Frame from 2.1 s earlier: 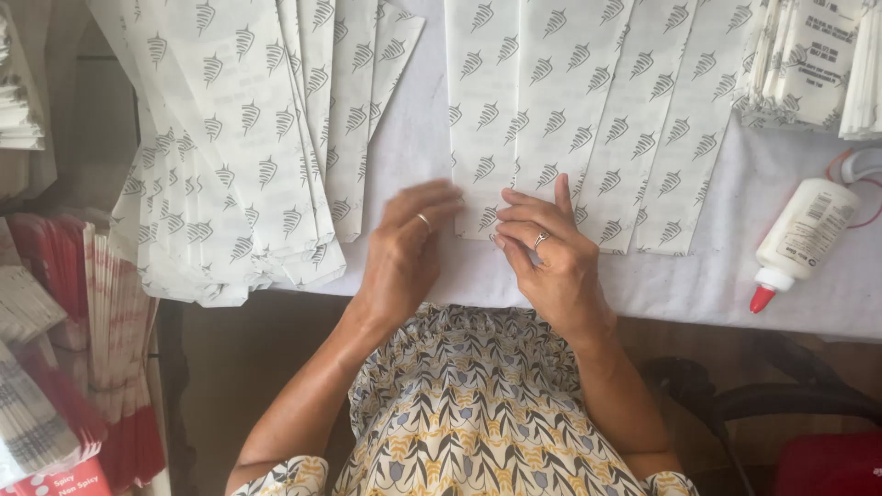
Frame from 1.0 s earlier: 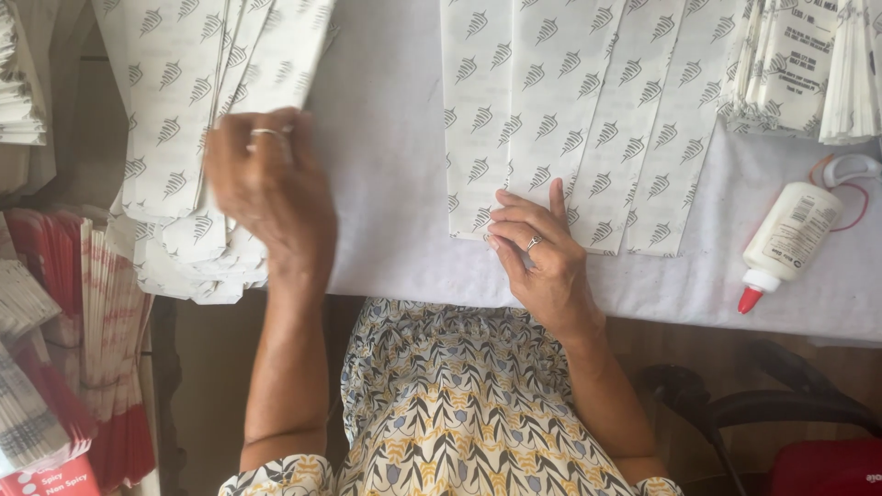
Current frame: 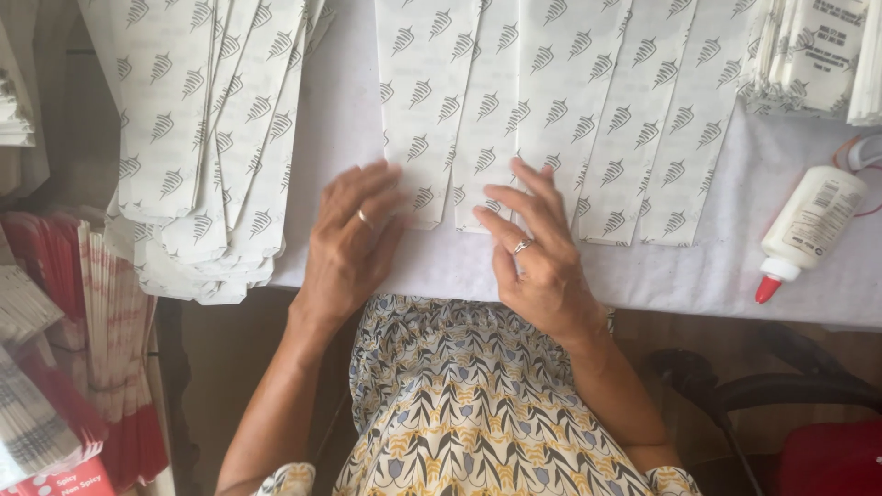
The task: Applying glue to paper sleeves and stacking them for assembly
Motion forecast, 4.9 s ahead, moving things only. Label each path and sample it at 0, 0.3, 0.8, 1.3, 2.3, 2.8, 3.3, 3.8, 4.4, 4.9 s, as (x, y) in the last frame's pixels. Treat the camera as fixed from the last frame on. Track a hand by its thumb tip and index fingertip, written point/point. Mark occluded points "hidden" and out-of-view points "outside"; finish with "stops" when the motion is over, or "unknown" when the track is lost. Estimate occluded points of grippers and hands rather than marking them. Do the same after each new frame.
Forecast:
white leaf-print paper sleeve: (425, 103) (430, 99) (434, 102) (442, 100) stops
white leaf-print paper sleeve: hidden hidden hidden hidden (239, 59) (391, 77) (378, 98) stops
left hand: (408, 215)/(410, 193) (417, 229)/(418, 211) (418, 210)/(415, 207) (304, 140)/(278, 111) (210, 103)/(250, 147) (394, 146)/(394, 108) (356, 214)/(368, 185) (345, 224)/(354, 193) (365, 207)/(353, 192) (333, 202)/(354, 192)
right hand: (493, 228)/(474, 212) (425, 233)/(431, 218) (429, 217)/(440, 220) (437, 221)/(434, 216) (437, 222)/(434, 221) (438, 223)/(423, 209) (433, 213)/(412, 209) (373, 233)/(377, 213) (372, 211)/(379, 210) (375, 210)/(375, 207)

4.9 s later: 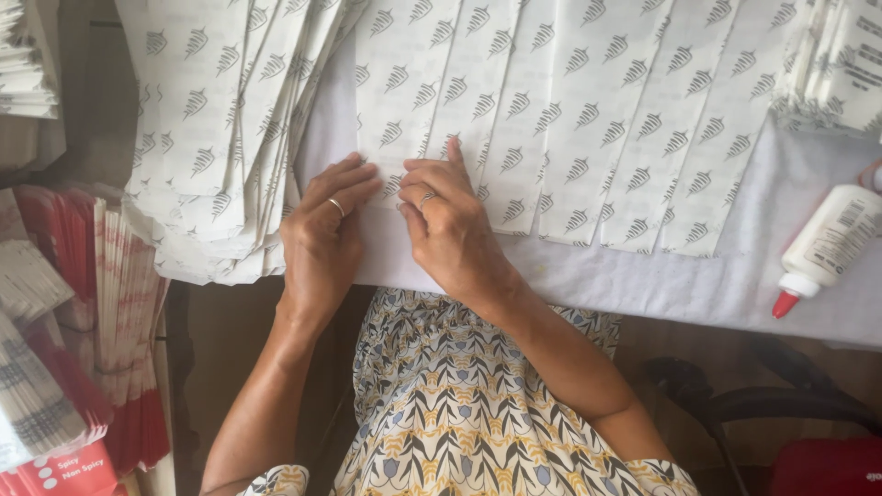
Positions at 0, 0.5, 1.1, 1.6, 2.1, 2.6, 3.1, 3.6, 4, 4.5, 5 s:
white glue bottle with red nozzle: (831, 238) (831, 238) (872, 283) (814, 282) (812, 285) (828, 286) (777, 266) (790, 275) (703, 254) (744, 267) (762, 272)
left hand: (360, 191)/(381, 182) (458, 197)/(480, 186) (683, 235)/(671, 232) (670, 265)/(679, 228) (669, 267)/(676, 228) (680, 242)/(683, 230) (694, 223)/(685, 225) (637, 216)/(611, 232) (613, 267)/(626, 228) (623, 236)/(625, 227) (600, 221)/(618, 218)
right hand: (399, 202)/(399, 198) (834, 253)/outside (844, 292)/outside (790, 281)/(853, 294) (792, 284)/(848, 301) (813, 288)/(868, 291) (761, 272)/(807, 275) (776, 285)/(829, 270) (680, 265)/(745, 249) (727, 273)/(777, 278) (748, 276)/(794, 267)

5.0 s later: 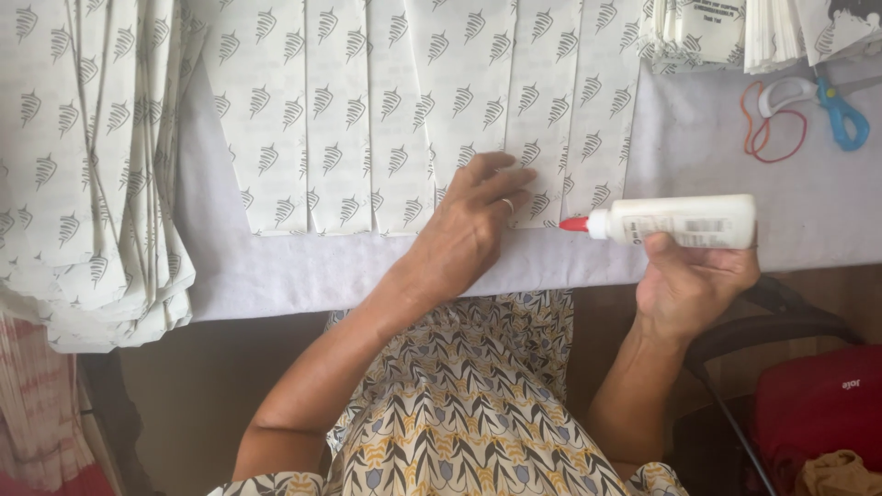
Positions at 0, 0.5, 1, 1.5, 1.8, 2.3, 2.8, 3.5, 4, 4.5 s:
white glue bottle with red nozzle: (673, 222) (565, 216) (602, 218) (581, 218) (562, 213) (455, 211) (476, 214) (450, 202) (411, 203) (384, 205)
left hand: (502, 205)/(519, 197) (459, 243)/(455, 215) (458, 227)/(457, 210) (447, 211)/(457, 207) (382, 211)/(376, 237) (398, 250)/(392, 221) (388, 224)/(396, 218) (330, 234)/(330, 224) (329, 246)/(325, 220) (313, 222)/(324, 217)
right hand: (656, 230)/(699, 212) (546, 234)/(591, 203) (586, 232)/(638, 203) (563, 233)/(619, 202) (550, 226)/(595, 205) (451, 228)/(476, 194) (467, 231)/(494, 199) (443, 220)/(478, 180) (406, 226)/(432, 185) (383, 225)/(406, 189)

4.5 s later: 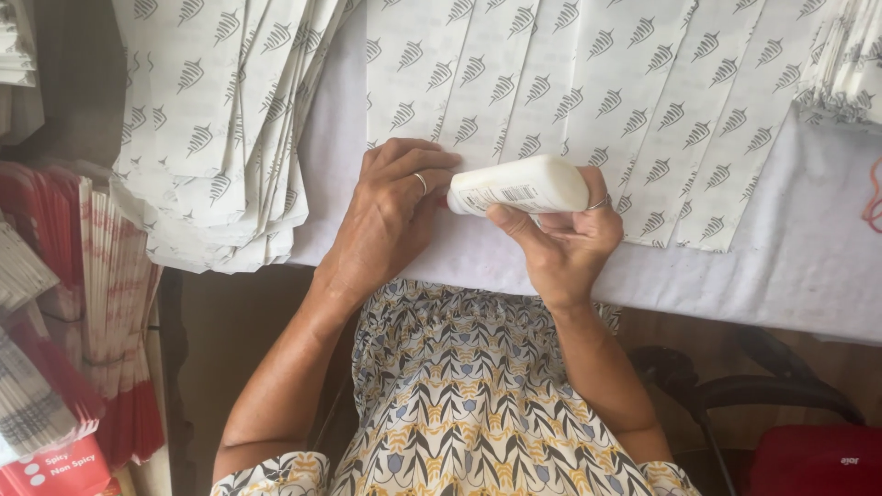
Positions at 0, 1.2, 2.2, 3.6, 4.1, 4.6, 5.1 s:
white glue bottle with red nozzle: (518, 187) (490, 170) (809, 197) (852, 254) stops
left hand: (445, 189)/(460, 186) (380, 200)/(388, 169) (357, 178)/(401, 163) (677, 239)/(669, 237) (670, 237)/(668, 227) (683, 226)/(689, 219) (660, 231)/(687, 220)
right hand: (502, 207)/(541, 176) (467, 194)/(514, 158) (804, 219)/(838, 178) (735, 247)/(735, 248) (733, 234)/(759, 242) (736, 228)/(756, 221) (724, 230)/(753, 220)

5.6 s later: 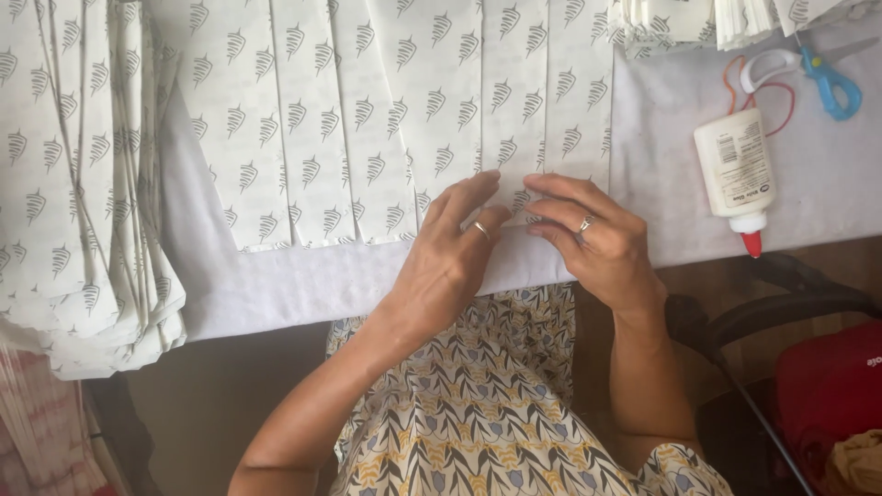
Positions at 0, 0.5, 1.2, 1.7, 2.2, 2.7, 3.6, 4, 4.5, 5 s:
left hand: (485, 224)/(500, 214) (481, 217)/(486, 220) (485, 212)/(490, 202) (508, 203)/(494, 191) (495, 214)/(492, 202) (423, 237)/(429, 230) (427, 225)/(425, 223) (435, 214)/(433, 202) (382, 253)/(394, 233) (360, 250)/(363, 252)
right hand: (521, 221)/(521, 207) (530, 214)/(532, 212) (512, 197)/(533, 183) (530, 197)/(536, 188) (534, 199)/(530, 190) (468, 234)/(461, 222) (449, 217)/(466, 207) (463, 215)/(468, 209) (444, 224)/(432, 216) (397, 243)/(398, 239)

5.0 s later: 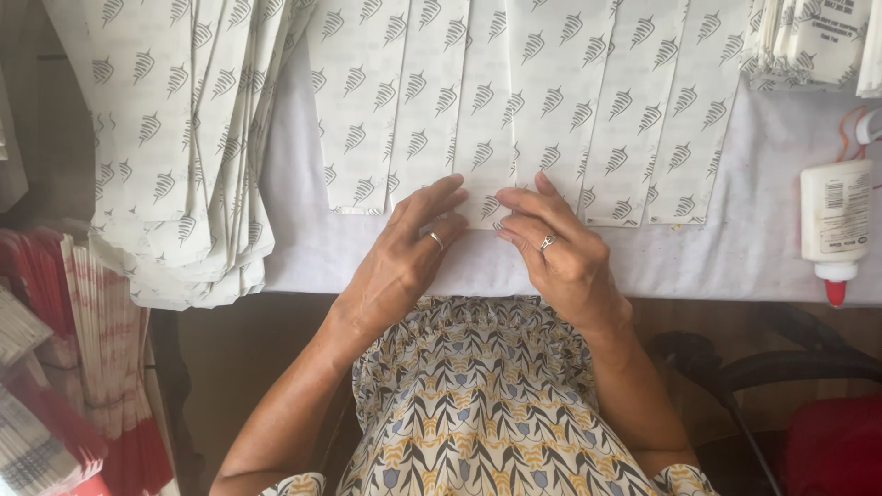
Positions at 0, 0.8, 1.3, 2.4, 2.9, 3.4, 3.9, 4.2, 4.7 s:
left hand: (457, 230)/(458, 232) (457, 216)/(455, 207) (465, 207)/(458, 192) (389, 223)/(393, 216) (388, 216)/(388, 203) (394, 213)/(388, 209) (392, 207)/(386, 191) (396, 206)/(379, 186) (381, 206)/(379, 187)
right hand: (497, 228)/(500, 224) (482, 208)/(500, 198) (497, 210)/(505, 208) (425, 221)/(428, 213) (431, 208)/(438, 213) (427, 205)/(439, 210) (431, 203)/(430, 184) stops

